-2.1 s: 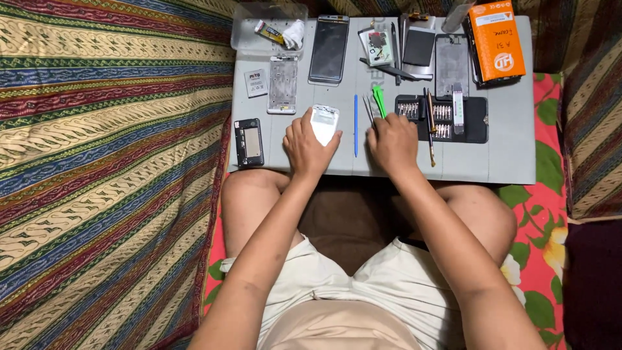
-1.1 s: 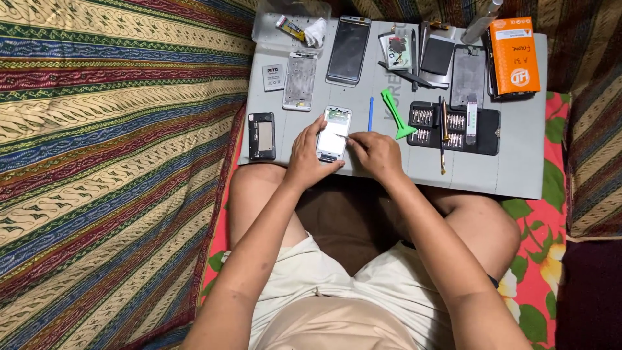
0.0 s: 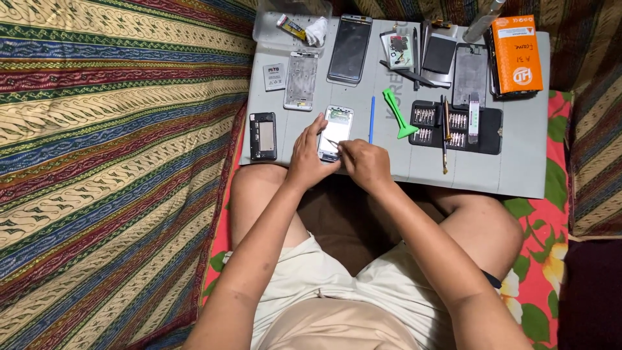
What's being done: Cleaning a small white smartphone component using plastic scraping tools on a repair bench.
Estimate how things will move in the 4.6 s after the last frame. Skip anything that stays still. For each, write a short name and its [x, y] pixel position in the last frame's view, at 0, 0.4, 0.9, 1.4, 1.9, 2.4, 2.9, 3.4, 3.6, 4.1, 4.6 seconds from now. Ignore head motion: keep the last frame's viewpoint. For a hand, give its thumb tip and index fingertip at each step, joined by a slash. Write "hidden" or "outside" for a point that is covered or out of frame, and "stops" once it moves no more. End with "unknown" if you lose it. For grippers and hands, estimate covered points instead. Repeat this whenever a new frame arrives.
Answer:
green plastic scraper: [398, 114] [398, 114] [398, 114] [398, 114] [396, 111] [379, 109] [350, 128] [347, 130] [353, 130] [367, 132] [369, 132]
metal tweezers: [337, 145] [363, 138] [367, 134] [379, 132] [377, 126] [377, 126] [377, 126] [377, 126] [377, 126] hidden hidden
blue plastic pry stick: [372, 123] [372, 123] [372, 123] [372, 123] [372, 123] [372, 123] [372, 123] [372, 123] [372, 123] [361, 119] [362, 116]
left hand: [340, 163]/[322, 115] [327, 138]/[318, 121] [320, 131]/[319, 112] [319, 133]/[319, 119] [340, 167]/[327, 129] [339, 165]/[324, 126] [337, 165]/[322, 123] [337, 165]/[321, 122] [337, 165]/[321, 123] [338, 165]/[328, 133] [339, 164]/[331, 137]
right hand: [344, 149]/[342, 145] [368, 141]/[370, 136] [368, 141]/[371, 136] [376, 137]/[382, 133] [393, 125]/[403, 121] [372, 118]/[381, 112] [339, 127]/[349, 131] [337, 128]/[347, 132] [341, 128]/[349, 132] [356, 128]/[363, 133] [357, 125]/[366, 131]

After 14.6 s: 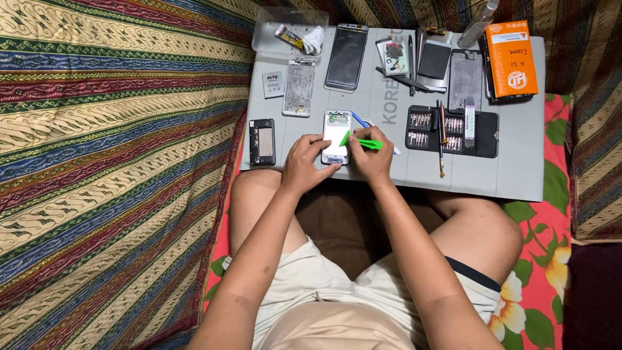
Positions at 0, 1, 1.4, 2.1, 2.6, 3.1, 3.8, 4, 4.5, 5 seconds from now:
green plastic scraper: [361, 142] [349, 133] [350, 133] [347, 141] [347, 143] [347, 143] [347, 142] [347, 142] [348, 142] [353, 141]
left hand: [340, 167]/[331, 143] [339, 169]/[323, 126] [336, 170]/[323, 124] [330, 152]/[322, 137] stops
right hand: [350, 135]/[357, 141] [336, 135]/[340, 134] [337, 136]/[339, 135] [332, 141]/[341, 142] [333, 140]/[342, 143] [333, 141]/[342, 143] [334, 140]/[342, 143] [334, 140]/[343, 144] [334, 139]/[342, 142] [339, 137]/[347, 143]

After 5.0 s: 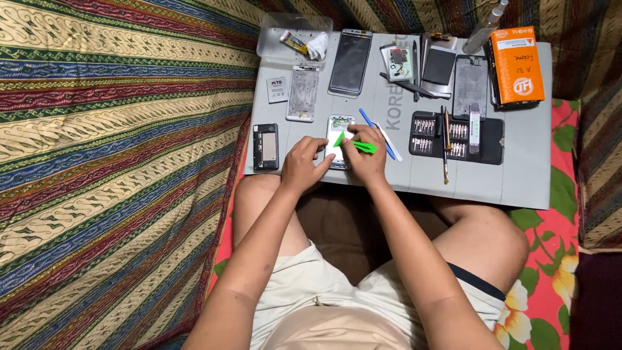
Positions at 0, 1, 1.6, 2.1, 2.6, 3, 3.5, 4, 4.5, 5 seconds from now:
green plastic scraper: [356, 144] [355, 149] [353, 142] [350, 147] [353, 144] [348, 138] [347, 133] [347, 137] [348, 137] [354, 142]
left hand: [333, 156]/[327, 143] [341, 170]/[327, 141] [340, 170]/[327, 141] [339, 170]/[327, 141] [340, 170]/[326, 141] [340, 170]/[325, 140] [339, 170]/[325, 140] [340, 170]/[326, 140] [341, 171]/[326, 140] [326, 147]/[321, 134]
right hand: [342, 139]/[349, 146] [343, 143]/[349, 149] [340, 137]/[347, 143] [337, 140]/[346, 146] [339, 141]/[344, 143] [333, 141]/[335, 137] [334, 137]/[335, 133] [333, 138]/[335, 137] [334, 138]/[335, 136] [342, 133]/[345, 143]

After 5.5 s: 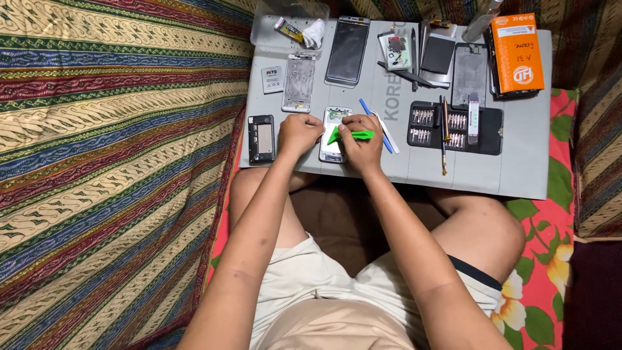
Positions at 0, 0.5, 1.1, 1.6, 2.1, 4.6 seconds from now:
left hand: [318, 130]/[320, 126] [318, 141]/[323, 128] [321, 142]/[323, 124] [319, 142]/[324, 124] [333, 138]/[328, 113] [328, 134]/[327, 121]
right hand: [339, 125]/[343, 134] [343, 122]/[350, 131] [340, 130]/[344, 128] [337, 130]/[340, 126] [342, 127]/[367, 101] outside

